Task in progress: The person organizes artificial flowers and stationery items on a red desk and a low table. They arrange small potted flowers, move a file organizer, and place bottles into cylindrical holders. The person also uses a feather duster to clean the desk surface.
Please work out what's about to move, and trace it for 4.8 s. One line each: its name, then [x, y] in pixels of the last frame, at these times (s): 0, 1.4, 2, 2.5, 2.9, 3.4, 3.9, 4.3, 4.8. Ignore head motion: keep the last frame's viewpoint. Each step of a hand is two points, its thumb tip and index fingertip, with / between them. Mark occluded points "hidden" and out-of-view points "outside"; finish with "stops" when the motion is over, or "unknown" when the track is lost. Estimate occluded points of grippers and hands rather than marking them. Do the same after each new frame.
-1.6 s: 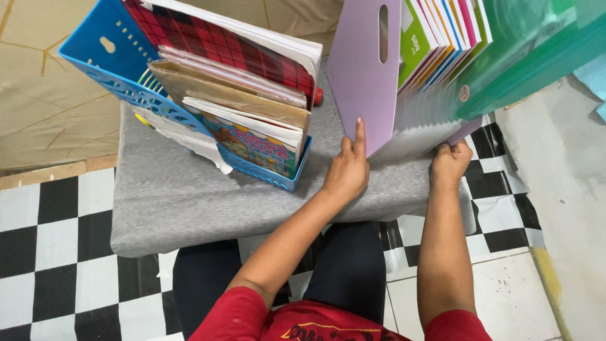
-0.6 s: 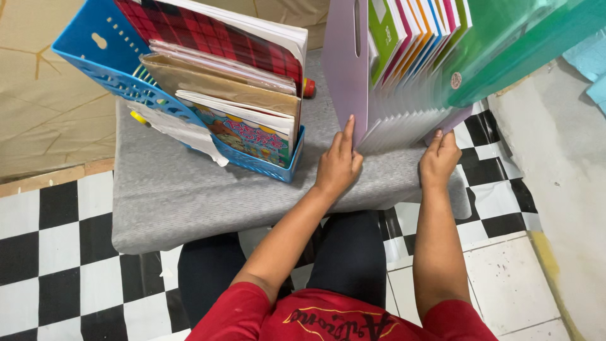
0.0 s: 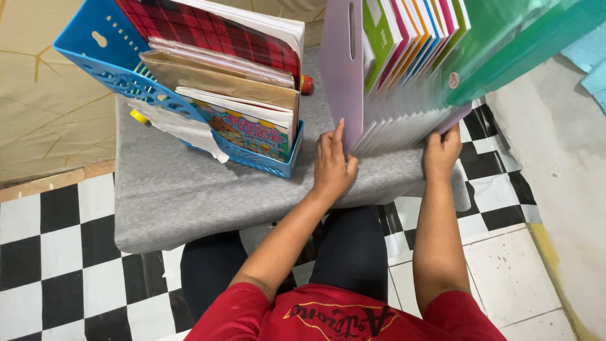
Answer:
purple accordion file organizer: [407, 71] [408, 77] [410, 77] [405, 73] [409, 64] [411, 59] [410, 59] [415, 60] [422, 29]
left hand: [348, 157]/[338, 118] [337, 125]/[323, 105] [340, 126]/[327, 101] [351, 131]/[331, 102] [373, 146]/[346, 106] [375, 145]/[355, 111] [371, 142]/[347, 109] [366, 142]/[341, 110] [342, 211]/[324, 187]
right hand: [437, 127]/[442, 113] [353, 95]/[359, 63] [350, 82]/[351, 41] [473, 111]/[492, 96] [452, 127]/[456, 112] [443, 126]/[440, 113] [443, 126]/[441, 115] [437, 129]/[436, 120] [343, 176]/[371, 145]

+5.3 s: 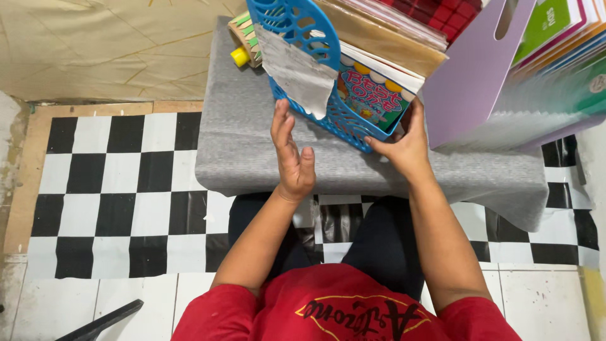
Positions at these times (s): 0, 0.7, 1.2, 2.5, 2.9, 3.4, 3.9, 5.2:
blue plastic file holder with books: [350, 66] [438, 76] [445, 73] [444, 81] [444, 81] [444, 81] [444, 81] [375, 66]
pale green craft-stick cylindrical holder: hidden [328, 25] [348, 30] [340, 32] [299, 21] [251, 89] stops
left hand: [310, 148]/[292, 117] [315, 83]/[317, 62] [344, 30]/[365, 3] [353, 36]/outside [317, 26]/outside [273, 110]/[206, 79] [352, 157]/[314, 118] [357, 145]/[338, 107]
right hand: [366, 142]/[408, 92] [406, 174]/[463, 146] [402, 176]/[466, 147] [393, 189]/[389, 191] [341, 177]/[339, 167] [321, 162]/[322, 149] [435, 194]/[472, 192] [382, 81]/[391, 56]

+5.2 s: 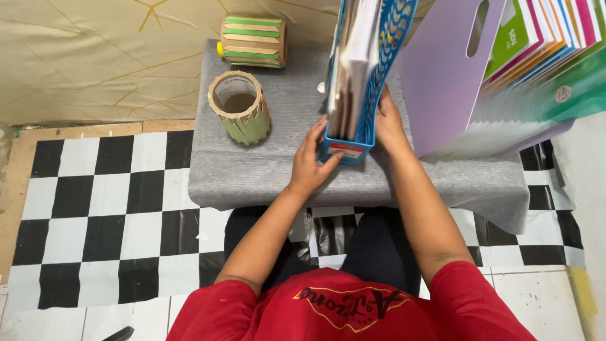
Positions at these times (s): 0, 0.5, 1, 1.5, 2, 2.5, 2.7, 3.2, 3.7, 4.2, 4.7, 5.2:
blue plastic file holder with books: [358, 81] [363, 81] [422, 82] [420, 78] [420, 61] [427, 62] [421, 64] [418, 73] [419, 70] [407, 77] [388, 83] [386, 87]
amber yellow glue bottle with red cap: [345, 37] [345, 37] [345, 37] [345, 37] [360, 30] [357, 34] [336, 38] [292, 118] [293, 123] stops
left hand: [345, 156]/[325, 121] [348, 156]/[334, 118] [374, 162]/[378, 124] [341, 45]/[325, 35] [340, 30]/[318, 32] [335, 30]/[317, 22] [326, 46]/[311, 29] [301, 155]/[304, 140] [344, 164]/[337, 131] [378, 160]/[365, 120] [366, 160]/[352, 116] [365, 163]/[351, 117]
right hand: [366, 95]/[372, 71] [356, 148]/[375, 134] [397, 154]/[417, 145] [398, 154]/[419, 148] [399, 154]/[417, 145] [400, 154]/[419, 147] [399, 152]/[419, 145] [397, 155]/[418, 147] [391, 161]/[432, 133] [386, 157]/[398, 137] [381, 158]/[390, 134] [381, 162]/[386, 139]

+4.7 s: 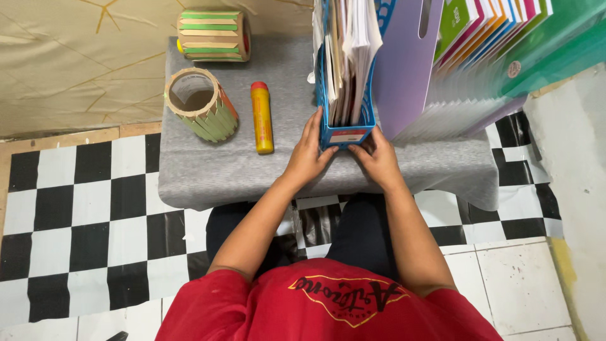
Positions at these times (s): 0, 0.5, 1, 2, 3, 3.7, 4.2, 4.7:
blue plastic file holder with books: [347, 71] [346, 75] [346, 79] [344, 80] [340, 82] [320, 84] stops
pale green craft-stick cylindrical holder: [202, 105] [202, 105] [202, 105] [202, 105] [202, 105] [201, 104] [223, 122] [224, 114]
amber yellow glue bottle with red cap: [262, 117] [262, 117] [262, 117] [262, 117] [262, 117] [261, 116] [279, 110] [289, 105]
left hand: [335, 150]/[317, 107] [334, 153]/[316, 108] [336, 155]/[314, 109] [334, 155]/[317, 109] [332, 149]/[315, 108] [225, 128]/[147, 105] [236, 146]/[181, 116] [234, 139]/[187, 105]
right hand: [350, 147]/[357, 123] [351, 151]/[353, 127] [362, 150]/[366, 130] [367, 146]/[370, 138] [347, 159]/[348, 154] [258, 162]/[249, 141] [272, 152]/[269, 130] [268, 140]/[267, 104]

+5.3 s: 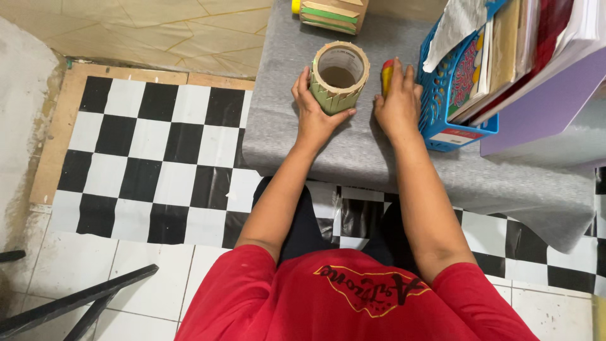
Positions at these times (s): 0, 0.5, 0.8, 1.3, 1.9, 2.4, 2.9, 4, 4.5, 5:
pale green craft-stick cylindrical holder: [338, 78] [340, 75] [340, 76] [337, 77] [343, 75] [346, 73] [352, 74] [380, 49] [386, 45] [386, 45]
amber yellow glue bottle with red cap: [387, 80] [419, 41] [390, 32] [350, 68] [355, 65] [357, 61] [362, 57] [387, 32] [391, 23] [391, 23]
left hand: [355, 113]/[304, 67] [352, 108]/[307, 68] [352, 107]/[307, 67] [352, 109]/[308, 69] [355, 113]/[310, 67] [353, 113]/[308, 64] [354, 113]/[322, 66] [355, 112]/[313, 63] [350, 108]/[313, 63] [320, 33]/[282, 3]
right hand: [378, 101]/[399, 59] [401, 71]/[456, 24] [386, 47]/outside [347, 67]/[354, 46] [334, 98]/[364, 46] [338, 94]/[363, 42] [345, 81]/[375, 33] [369, 49]/[401, 11] [366, 92]/[383, 64] [348, 123]/[348, 120]

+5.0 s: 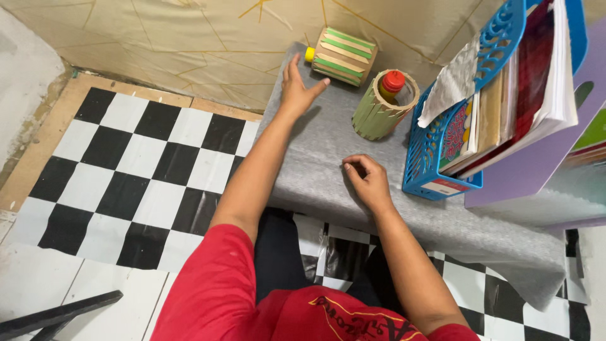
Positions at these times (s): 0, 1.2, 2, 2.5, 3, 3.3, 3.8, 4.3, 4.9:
green and tan striped cylindrical holder: [344, 57] [316, 83] [362, 133] [362, 133] [347, 137] [340, 142] [319, 81] [321, 81] [312, 83]
bright yellow glue bottle with red cap: [310, 55] [337, 91] [371, 142] [372, 140] [388, 118] [459, 159] [393, 161] [385, 153] [322, 67]
left hand: [326, 84]/[295, 55] [273, 84]/[284, 81] [318, 150]/[332, 146] [341, 166]/[325, 130] [352, 176]/[321, 125] [348, 172]/[312, 129] [334, 106]/[289, 67] [333, 115]/[293, 73] [332, 117]/[292, 75]
right hand: [346, 166]/[346, 163] [352, 161]/[352, 153] [374, 157]/[380, 139] [368, 152]/[375, 136] [423, 137]/[421, 106] [518, 197]/[520, 149] [403, 157]/[409, 142] [379, 151]/[395, 133] [328, 67]/[351, 43]

